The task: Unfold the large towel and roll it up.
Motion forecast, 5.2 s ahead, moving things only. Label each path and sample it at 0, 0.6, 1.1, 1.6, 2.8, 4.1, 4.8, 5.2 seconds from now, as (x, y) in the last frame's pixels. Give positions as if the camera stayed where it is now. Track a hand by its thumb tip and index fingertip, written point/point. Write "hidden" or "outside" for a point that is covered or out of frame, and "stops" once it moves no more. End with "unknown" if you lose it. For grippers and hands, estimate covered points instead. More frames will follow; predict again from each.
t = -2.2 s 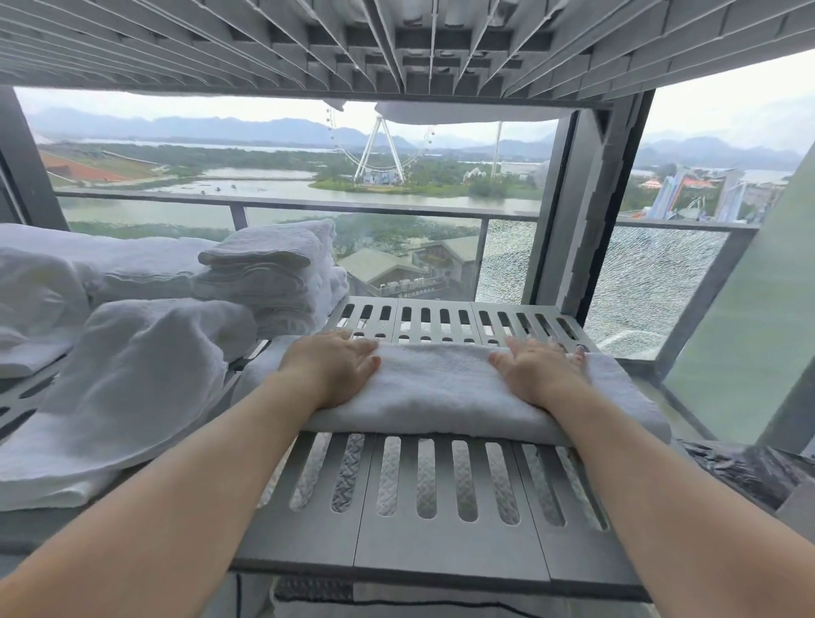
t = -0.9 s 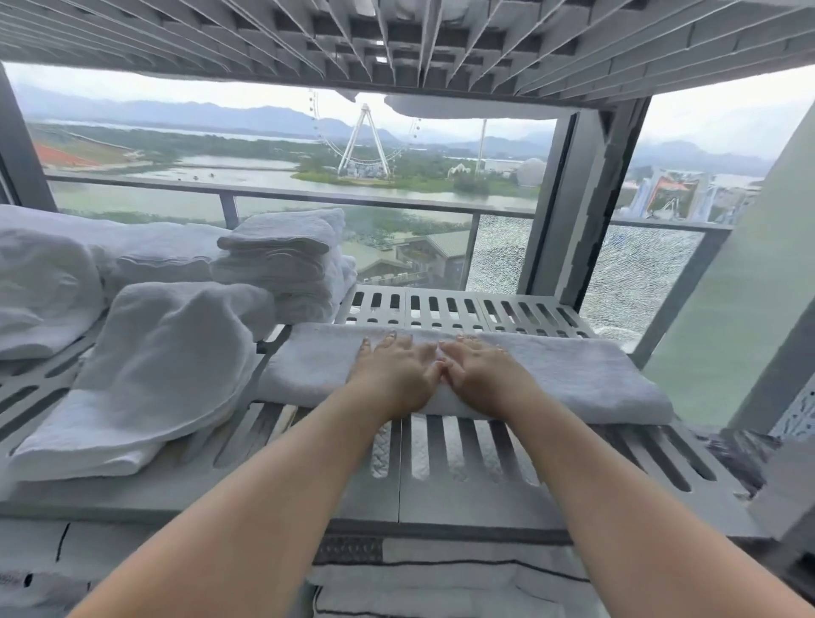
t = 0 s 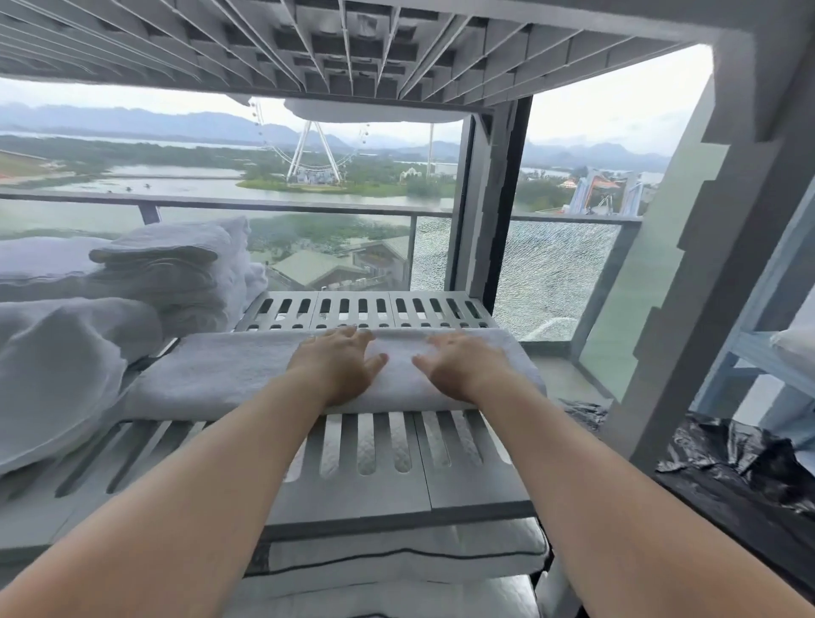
white folded towel: (344, 373) (334, 376) (334, 372) (342, 374) (338, 364) (256, 351) (270, 353) (261, 361)
left hand: (384, 352)/(373, 329) (376, 345)/(374, 330) (437, 405)/(414, 346) (403, 380)/(411, 379) (359, 366)/(350, 336) (167, 294)/(202, 320) (198, 350)/(210, 324) (196, 347)/(232, 315)
right hand: (417, 354)/(428, 333) (453, 343)/(461, 327) (442, 349)/(444, 341) (470, 352)/(475, 375) (456, 313)/(470, 315) (254, 347)/(248, 324) (219, 392)/(187, 345) (277, 350)/(280, 329)

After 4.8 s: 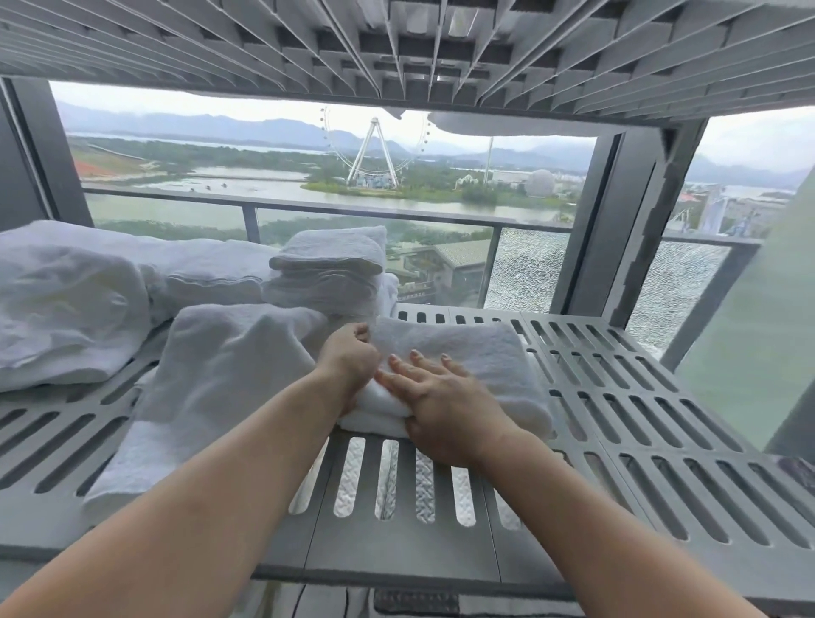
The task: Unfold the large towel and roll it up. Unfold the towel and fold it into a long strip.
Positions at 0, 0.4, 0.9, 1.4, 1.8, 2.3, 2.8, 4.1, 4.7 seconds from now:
white folded towel: (446, 376) (432, 382) (429, 383) (449, 394) (436, 393) (445, 326) (384, 225) (333, 224) (333, 218)
white towel with small label: (214, 389) (214, 389) (214, 389) (214, 389) (214, 389) (214, 389) (214, 389) (214, 389) (237, 419)
left hand: (372, 365)/(375, 337) (372, 362)/(397, 330) (366, 370)/(375, 356) (403, 373)/(378, 365) (397, 401)/(391, 369) (408, 341)/(404, 292) (346, 246)/(331, 193) (295, 255)/(293, 229) (263, 313)/(258, 323)
right hand: (407, 413)/(374, 362) (462, 375)/(454, 351) (467, 378)/(456, 350) (481, 389)/(531, 391) (461, 398)/(499, 370) (482, 344)/(504, 301) (420, 243)/(430, 203) (357, 239)/(362, 224) (311, 342)/(309, 337)

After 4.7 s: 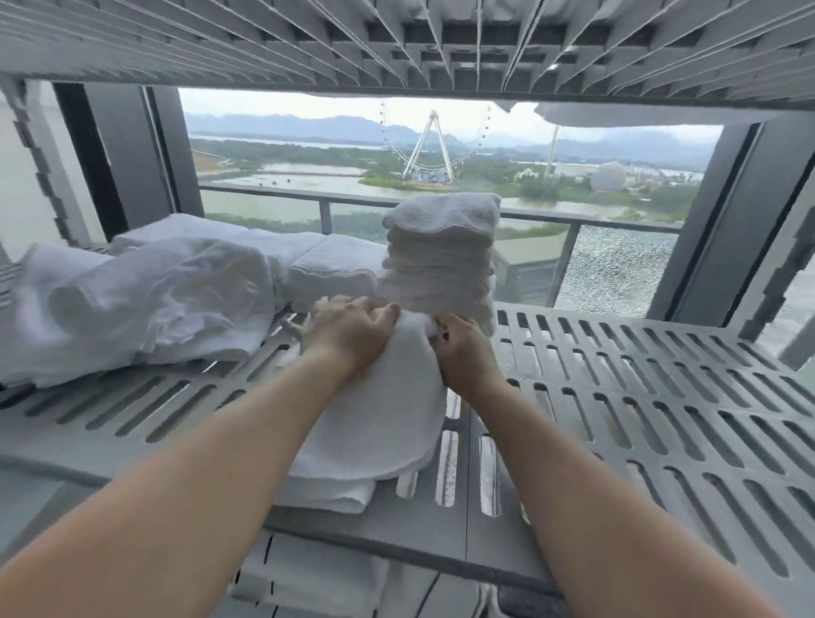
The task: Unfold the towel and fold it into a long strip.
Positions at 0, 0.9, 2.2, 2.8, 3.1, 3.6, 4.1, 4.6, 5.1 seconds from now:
white towel with small label: (376, 408) (430, 413) (512, 411) (633, 413) (614, 412) (616, 432) (622, 423) (651, 454) (615, 460)
left hand: (392, 306)/(377, 315) (422, 265)/(454, 299) (487, 403)/(466, 311) (527, 354)/(510, 352) (549, 371)/(521, 362) (535, 388)/(515, 373) (510, 372)/(517, 372) (493, 317)/(471, 325) (559, 366)/(546, 375)
right hand: (431, 338)/(427, 331) (502, 286)/(522, 288) (550, 356)/(546, 357) (626, 357)/(625, 344) (595, 449)/(581, 378) (614, 406)/(616, 414) (671, 380)/(640, 370) (688, 328)/(691, 320) (637, 372)/(626, 375)

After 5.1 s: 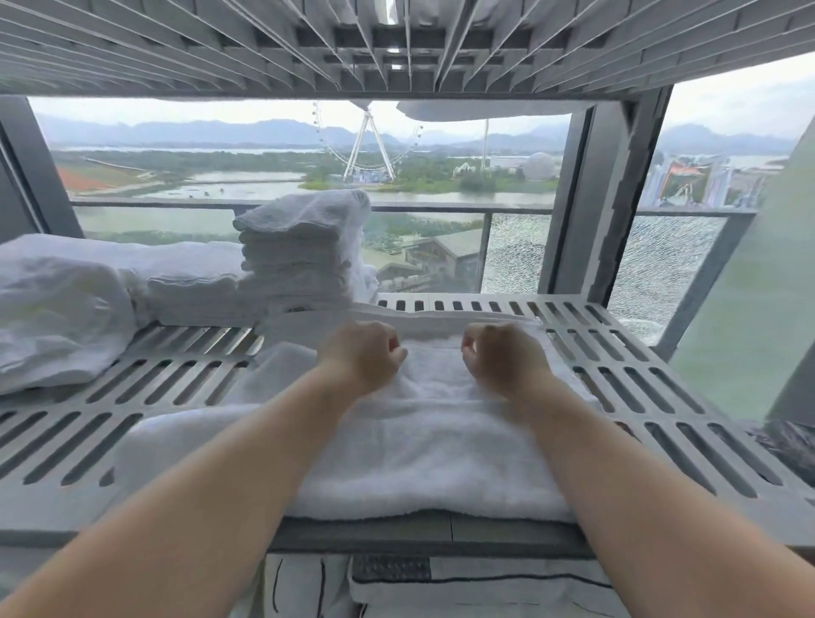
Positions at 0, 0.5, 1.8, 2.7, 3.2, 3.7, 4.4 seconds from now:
white towel with small label: (414, 420) (417, 428) (397, 465) (370, 475) (393, 468) (397, 460) (436, 475)
left hand: (402, 345)/(394, 355) (400, 377)/(408, 372) (322, 422)/(287, 451) (226, 428)/(198, 425) (227, 398)/(213, 373) (233, 384)/(225, 357) (531, 458)/(507, 457)
right hand: (473, 341)/(468, 346) (481, 365)/(472, 365) (508, 384)/(503, 385) (359, 432)/(388, 434) (377, 430)/(409, 440) (390, 434)/(410, 457) (595, 430)/(618, 466)

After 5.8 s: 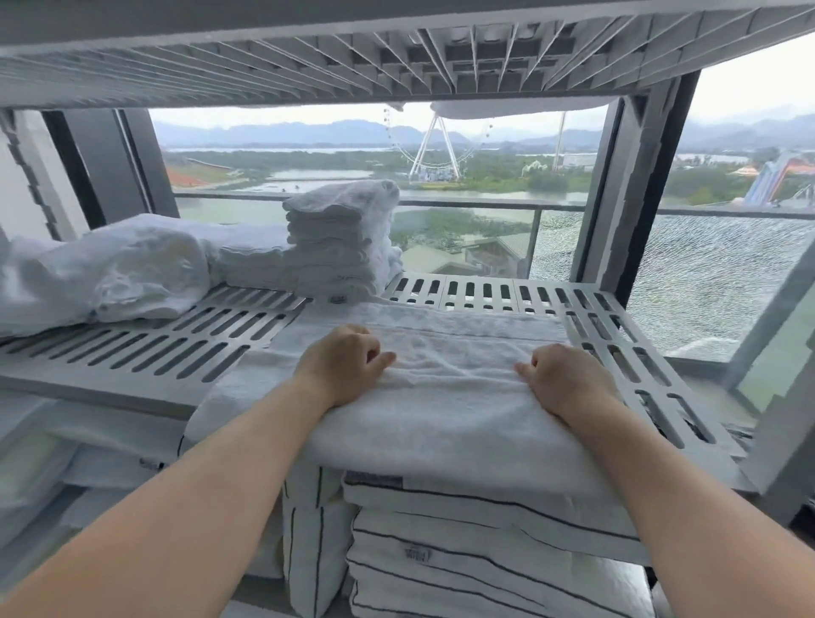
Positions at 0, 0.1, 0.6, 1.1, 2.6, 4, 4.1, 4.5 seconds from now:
white towel with small label: (433, 395) (426, 392) (398, 399) (404, 390) (405, 392) (386, 384) (383, 393) (394, 417)
left hand: (391, 351)/(368, 369) (380, 341)/(356, 361) (314, 307)/(332, 299) (312, 296)/(325, 296) (314, 298)/(331, 284) (259, 294)/(275, 287) (247, 314)/(266, 309) (268, 443)/(280, 400)
right hand: (520, 360)/(537, 376) (522, 357)/(537, 366) (390, 313)/(391, 319) (353, 305)/(351, 296) (356, 310)/(367, 293) (367, 311)/(372, 311) (360, 329)/(365, 328) (349, 383)/(350, 377)

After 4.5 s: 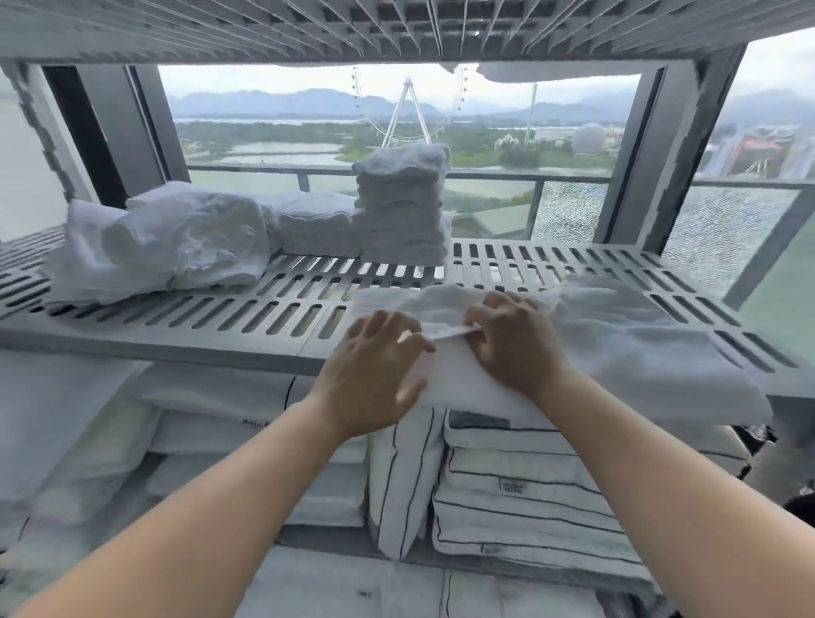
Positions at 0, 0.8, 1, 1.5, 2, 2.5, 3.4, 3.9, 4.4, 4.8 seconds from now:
white towel with small label: (535, 357) (530, 341) (527, 337) (531, 339) (522, 339) (510, 339) (529, 348) (508, 350) (496, 341) (484, 304)
left hand: (419, 386)/(423, 348) (492, 385)/(480, 355) (433, 334)/(422, 290) (450, 312)/(434, 277) (411, 331)/(410, 334) (407, 322)/(405, 333) (504, 358)/(505, 332) (614, 425)/(617, 354) (630, 356)/(626, 337) (608, 318)/(590, 301)
right hand: (477, 331)/(472, 327) (482, 285)/(482, 281) (478, 294)/(482, 294) (467, 294)/(482, 300) (498, 307)/(496, 302) (653, 290)/(636, 294) (666, 362)/(659, 338) (713, 384)/(690, 366) (673, 342)/(651, 348) (647, 312)/(621, 299)

